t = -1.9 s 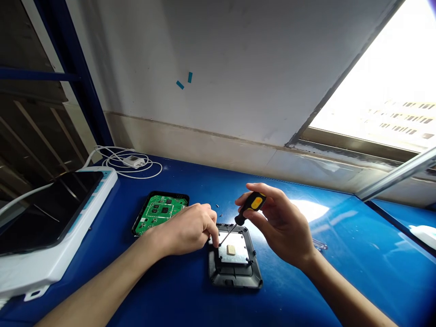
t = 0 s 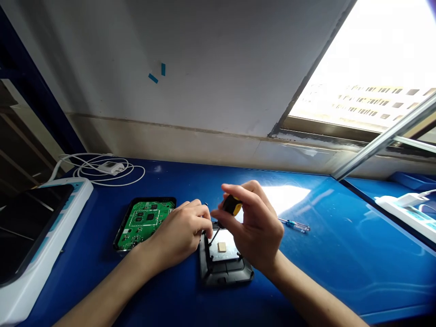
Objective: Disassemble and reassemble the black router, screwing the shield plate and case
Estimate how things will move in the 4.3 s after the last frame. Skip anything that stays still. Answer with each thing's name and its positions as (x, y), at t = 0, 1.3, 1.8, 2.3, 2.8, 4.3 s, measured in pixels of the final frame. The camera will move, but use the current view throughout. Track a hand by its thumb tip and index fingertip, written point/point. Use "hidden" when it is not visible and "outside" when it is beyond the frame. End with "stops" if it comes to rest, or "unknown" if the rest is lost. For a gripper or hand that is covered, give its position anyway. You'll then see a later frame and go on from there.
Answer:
black and yellow screwdriver: (225, 216) (227, 222) (226, 224) (222, 224) (225, 219) (223, 226)
right hand: (219, 208)/(223, 188) (220, 216)/(220, 199) (217, 218)/(217, 203) (217, 220)/(214, 206) (217, 225)/(218, 200) (216, 232)/(213, 204)

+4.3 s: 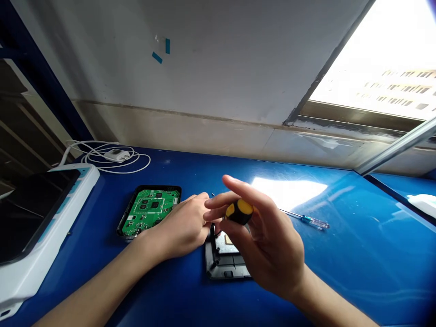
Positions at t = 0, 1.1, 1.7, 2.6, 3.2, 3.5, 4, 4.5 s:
black and yellow screwdriver: (233, 215) (229, 216) (231, 216) (229, 217) (228, 212) (226, 213) (227, 216) (232, 204)
right hand: (224, 222)/(222, 188) (237, 213)/(224, 191) (242, 210)/(229, 190) (238, 217)/(226, 194) (232, 202)/(224, 188) (228, 204)/(220, 189) (226, 211)/(218, 198) (229, 195)/(229, 185)

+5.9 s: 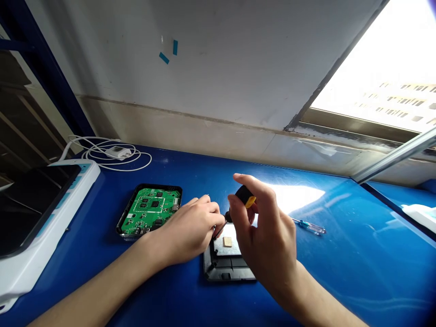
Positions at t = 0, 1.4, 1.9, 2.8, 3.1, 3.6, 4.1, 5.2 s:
black and yellow screwdriver: (236, 204) (239, 209) (237, 206) (237, 211) (241, 204) (242, 213) (246, 203) (265, 205)
right hand: (235, 196)/(234, 181) (242, 194)/(243, 180) (232, 196)/(235, 183) (234, 204)/(233, 186) (237, 199)/(237, 183) (236, 204)/(236, 190) (252, 184)/(252, 170) (282, 184)/(276, 171)

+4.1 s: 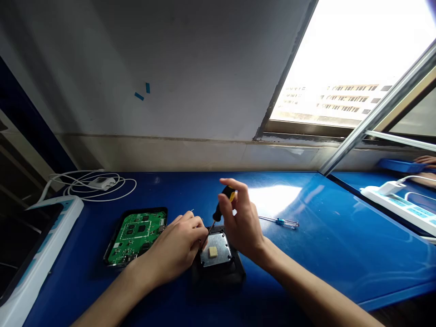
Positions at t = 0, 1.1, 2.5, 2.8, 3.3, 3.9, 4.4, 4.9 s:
black and yellow screwdriver: (219, 213) (240, 211) (239, 217) (247, 215) stops
green circuit board: (137, 236) (137, 236) (165, 272) (181, 263) (177, 264) (178, 259) (182, 250) (190, 235)
black router case tray: (136, 238) (136, 238) (169, 276) (182, 268) (173, 268) (175, 266) (180, 261) (184, 271)
left hand: (196, 236)/(200, 252) (195, 238)/(201, 254) (144, 294)/(163, 229) (165, 293)/(172, 224) (168, 294)/(170, 224) (163, 304)/(175, 227) (163, 305)/(170, 219) (162, 264)/(182, 196)
right hand: (221, 196)/(221, 184) (248, 191)/(244, 180) (218, 212)/(221, 199) (203, 311)/(194, 233) (216, 303)/(205, 256) (204, 281)/(190, 233) (207, 264)/(187, 225) (219, 254)/(201, 208)

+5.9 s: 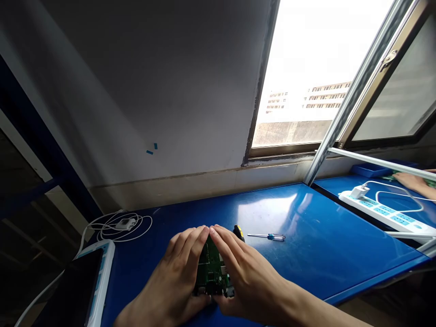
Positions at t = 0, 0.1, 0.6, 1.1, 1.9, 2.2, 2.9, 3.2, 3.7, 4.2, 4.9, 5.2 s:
green circuit board: (211, 267) (212, 267) (209, 264) (204, 258) (200, 261) (206, 264) (196, 257) (196, 266) (203, 258) (196, 269) (194, 283) (194, 285)
left hand: (201, 282)/(208, 230) (203, 279)/(210, 230) (216, 276)/(200, 225) unknown
right hand: (218, 295)/(206, 228) (219, 296)/(208, 229) (216, 303)/(221, 225) (224, 281)/(228, 223) (211, 285)/(212, 230) (208, 276)/(204, 242) (216, 303)/(204, 231) (222, 309)/(209, 231) (227, 273)/(213, 226) (222, 274)/(198, 237) (213, 288)/(195, 252) (213, 277)/(203, 251)

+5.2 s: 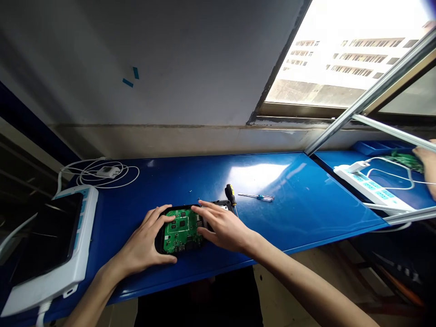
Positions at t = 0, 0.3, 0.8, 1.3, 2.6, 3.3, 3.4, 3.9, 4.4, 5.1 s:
black and yellow screwdriver: (232, 201) (234, 191) (246, 187) (244, 186) (258, 207) hidden hidden hidden (228, 203) (228, 203)
black router case tray: (179, 232) (189, 235) stops
black router cover with metal shield plate: (219, 218) (219, 218) (219, 218) (219, 218) (224, 211) (207, 201) (208, 203) (207, 204) (212, 216) (208, 224)
left hand: (174, 254)/(177, 221) (174, 253)/(175, 219) (174, 249)/(174, 217) (176, 249)/(174, 217) (209, 227)/(216, 188) (192, 219)/(200, 180) (194, 221)/(200, 181) (201, 222)/(203, 183) (208, 222)/(218, 200) (216, 249)/(204, 200)
right hand: (201, 226)/(193, 205) (227, 186)/(231, 179) (229, 181)/(228, 174) (231, 182)/(230, 171) (234, 177)/(230, 171) (213, 218)/(228, 175) (214, 220)/(229, 177) (212, 224)/(226, 185) (212, 238)/(226, 216) (207, 235)/(219, 187)

